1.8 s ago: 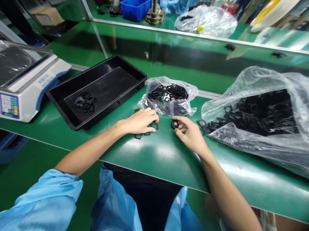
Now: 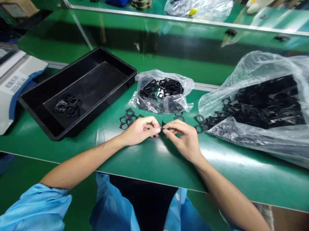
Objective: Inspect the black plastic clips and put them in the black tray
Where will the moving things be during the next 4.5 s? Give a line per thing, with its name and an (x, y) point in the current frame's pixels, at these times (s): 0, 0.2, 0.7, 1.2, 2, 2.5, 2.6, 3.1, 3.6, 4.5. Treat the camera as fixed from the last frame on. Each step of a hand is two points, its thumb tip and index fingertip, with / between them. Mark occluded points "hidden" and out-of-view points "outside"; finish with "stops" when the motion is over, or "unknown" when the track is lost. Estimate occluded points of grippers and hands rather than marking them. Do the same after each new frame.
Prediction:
left hand: (162, 130)/(156, 130) (162, 129)/(156, 127) (161, 132)/(165, 127) (161, 133)/(166, 127) (161, 133)/(167, 128) (159, 127)/(157, 127) (158, 126)/(156, 128) (157, 126)/(156, 128) (158, 126)/(157, 126) (158, 127)/(162, 126)
right hand: (162, 129)/(162, 131) (162, 128)/(163, 126) (166, 128)/(167, 124) (166, 129)/(166, 125) (164, 131)/(166, 126) (165, 130)/(168, 125) (165, 130)/(168, 126) (164, 131)/(166, 128) (166, 129)/(165, 130) (166, 126)/(166, 125)

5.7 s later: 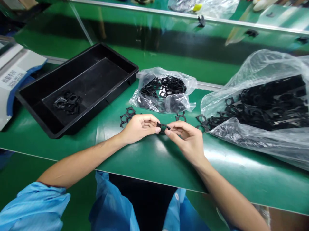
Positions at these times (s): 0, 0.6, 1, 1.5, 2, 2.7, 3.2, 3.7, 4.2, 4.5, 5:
black square plastic clip: (163, 129) (163, 128) (163, 130) (164, 129) (161, 135) (161, 135) (161, 131) (162, 131) (163, 130) (162, 131) (162, 128)
left hand: (163, 129)/(158, 126) (162, 129)/(158, 128) (163, 131)/(161, 131) (164, 130)/(157, 131) (161, 139)/(160, 134) (159, 139)/(160, 133) (164, 134)/(158, 130) (164, 132)/(158, 129) (164, 132)/(160, 128) (164, 134)/(164, 124) (164, 129)/(157, 127)
right hand: (164, 130)/(167, 127) (162, 129)/(164, 132) (164, 132)/(165, 133) (165, 131)/(166, 136) (162, 134)/(166, 141) (161, 134)/(164, 141) (162, 130)/(164, 140) (163, 129)/(165, 138) (163, 127)/(167, 136) (162, 128)/(166, 137) (163, 129)/(163, 131)

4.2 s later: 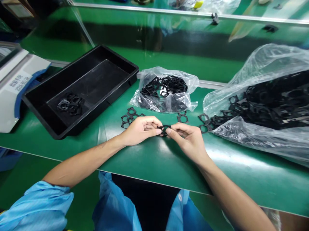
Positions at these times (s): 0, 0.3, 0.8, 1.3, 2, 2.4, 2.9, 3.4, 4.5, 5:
right hand: (164, 127)/(169, 136) (163, 128)/(167, 137) (164, 129)/(165, 131) (165, 129)/(166, 130) (166, 128)/(165, 137) (167, 129)/(166, 137) (165, 129)/(166, 139) (165, 128)/(166, 138) (167, 127)/(165, 134) (165, 130)/(163, 137)

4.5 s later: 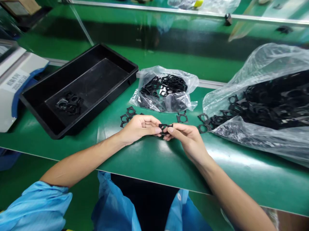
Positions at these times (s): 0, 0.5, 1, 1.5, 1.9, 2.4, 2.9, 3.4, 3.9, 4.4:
left hand: (164, 131)/(161, 126) (161, 135)/(162, 134) (160, 134)/(158, 131) (163, 126)/(164, 128) (164, 132)/(161, 130) (165, 131)/(160, 131) (163, 131)/(161, 128) (163, 123)/(158, 121) (161, 127)/(162, 122) (160, 127)/(161, 128)
right hand: (166, 127)/(164, 134) (165, 130)/(163, 137) (166, 129)/(165, 138) (167, 126)/(165, 133) (166, 127)/(166, 136) (163, 131)/(163, 135) (165, 130)/(166, 130) (168, 127)/(166, 126) (163, 131)/(162, 128) (161, 133)/(161, 134)

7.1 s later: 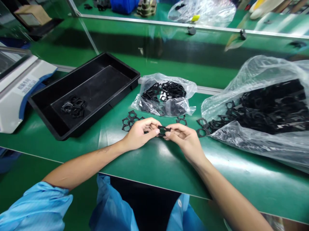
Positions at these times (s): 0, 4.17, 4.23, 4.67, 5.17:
black square plastic clip: (163, 131) (157, 108) (160, 110) (172, 116) (170, 118)
left hand: (161, 130)/(161, 127) (154, 111)/(157, 104) (159, 113)/(160, 105) (168, 118)/(171, 112) (167, 119)/(171, 114)

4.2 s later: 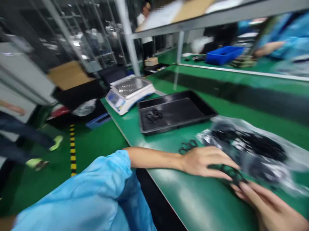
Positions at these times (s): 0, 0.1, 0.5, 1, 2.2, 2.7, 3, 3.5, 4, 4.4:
black square plastic clip: (234, 175) (237, 178) (254, 199) (248, 199) hidden hidden hidden outside outside outside
left hand: (228, 175)/(232, 167) (234, 181)/(237, 172) (244, 196)/(255, 193) (241, 196)/(251, 194) unknown

